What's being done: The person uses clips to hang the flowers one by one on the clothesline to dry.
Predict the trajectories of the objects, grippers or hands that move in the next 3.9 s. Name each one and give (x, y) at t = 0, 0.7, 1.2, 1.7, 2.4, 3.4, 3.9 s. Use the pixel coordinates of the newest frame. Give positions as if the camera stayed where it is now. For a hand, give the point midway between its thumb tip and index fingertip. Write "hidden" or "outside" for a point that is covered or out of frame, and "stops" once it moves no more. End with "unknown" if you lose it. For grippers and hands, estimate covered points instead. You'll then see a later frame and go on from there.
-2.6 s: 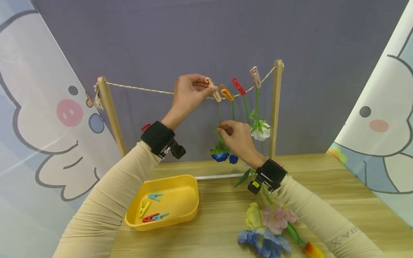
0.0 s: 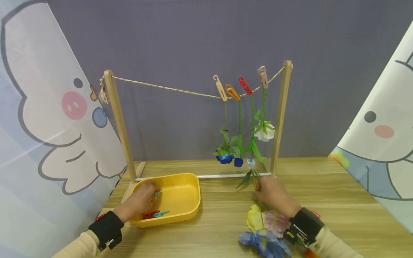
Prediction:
light blue clothespin: (157, 194) (158, 194) (159, 194) (161, 192) (175, 162) (196, 105) (204, 89)
blue iris flower: (265, 242) (274, 250) (272, 253) (266, 251) (243, 237) (212, 184) (206, 174)
left hand: (153, 201) (156, 201) (157, 201) (158, 198) (174, 161) (192, 96) (199, 78)
right hand: (259, 199) (259, 203) (250, 203) (240, 199) (217, 181) (206, 136) (204, 126)

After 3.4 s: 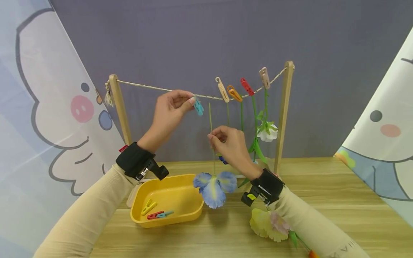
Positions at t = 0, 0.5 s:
light blue clothespin: (198, 107) (206, 91)
blue iris flower: (215, 185) (208, 175)
left hand: (194, 98) (201, 81)
right hand: (208, 137) (206, 127)

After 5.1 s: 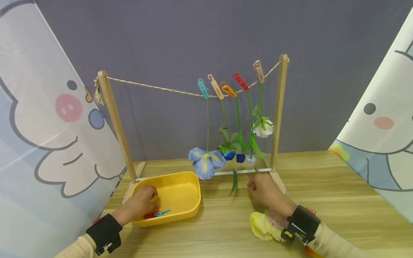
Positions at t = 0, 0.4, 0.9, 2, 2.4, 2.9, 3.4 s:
yellow clothespin: (154, 199) (157, 193) (161, 187) (162, 141) (167, 116) (172, 91) (180, 85)
yellow iris flower: (264, 226) (262, 230) (267, 219) (249, 195) (218, 184) (201, 165) (195, 158)
pink iris flower: (277, 219) (277, 219) hidden (253, 180) (252, 188) hidden hidden
left hand: (153, 208) (159, 199) (165, 189) (159, 138) (161, 111) (168, 80) (176, 73)
right hand: (252, 193) (243, 195) (241, 185) (235, 160) (206, 150) (190, 135) (185, 127)

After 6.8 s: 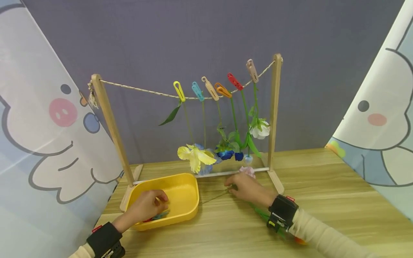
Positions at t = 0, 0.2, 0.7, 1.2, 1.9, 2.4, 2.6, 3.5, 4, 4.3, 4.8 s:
light blue clothespin: (161, 214) (161, 214) (165, 214) (166, 212) (164, 208) (164, 201) (165, 198) (159, 169) (155, 140) (154, 121) (155, 91)
pink iris flower: (247, 172) (251, 172) (258, 173) (269, 176) (272, 177) (272, 179) (253, 204) (207, 204) (184, 186) (176, 178) (169, 164)
left hand: (165, 209) (164, 211) (163, 217) (166, 218) (166, 217) (164, 206) (165, 202) (156, 166) (148, 135) (145, 113) (144, 80)
right hand: (228, 192) (232, 193) (240, 197) (250, 193) (244, 192) (234, 189) (226, 189) (189, 178) (175, 160) (169, 151) (166, 139)

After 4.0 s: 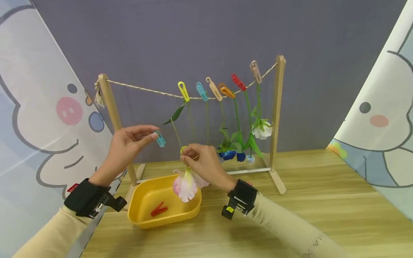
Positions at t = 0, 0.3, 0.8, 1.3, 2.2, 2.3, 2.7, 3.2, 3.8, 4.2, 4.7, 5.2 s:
light blue clothespin: (159, 139) (158, 120) (160, 91) (167, 90) stops
pink iris flower: (187, 185) (180, 177) (173, 163) (177, 159) stops
red clothespin: (159, 210) (159, 210) (159, 210) (159, 210) (159, 210) (159, 210) (159, 210) (159, 210) (159, 210) (162, 209) (166, 208) (165, 204)
left hand: (153, 134) (150, 113) (150, 80) (160, 79) (162, 81) (162, 81) (156, 86) (148, 127) (161, 184) (166, 209) (162, 219) (160, 214)
right hand: (179, 159) (173, 150) (170, 138) (173, 134) (172, 133) (173, 132) (183, 138) (210, 160) (239, 180) (246, 194) (251, 205) (253, 204)

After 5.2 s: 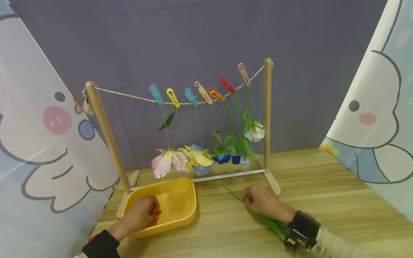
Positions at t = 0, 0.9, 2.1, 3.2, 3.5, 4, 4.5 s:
red clothespin: (156, 211) (153, 208) (139, 153) (132, 93) (136, 91) (140, 92) (144, 93)
orange tulip with green stem: (269, 222) (270, 221) (187, 203) (155, 160) (157, 159) (160, 159) (161, 160)
left hand: (153, 220) (152, 216) (135, 150) (122, 84) (126, 81) (132, 83) (138, 83)
right hand: (247, 207) (245, 206) (165, 185) (144, 140) (145, 138) (148, 138) (149, 138)

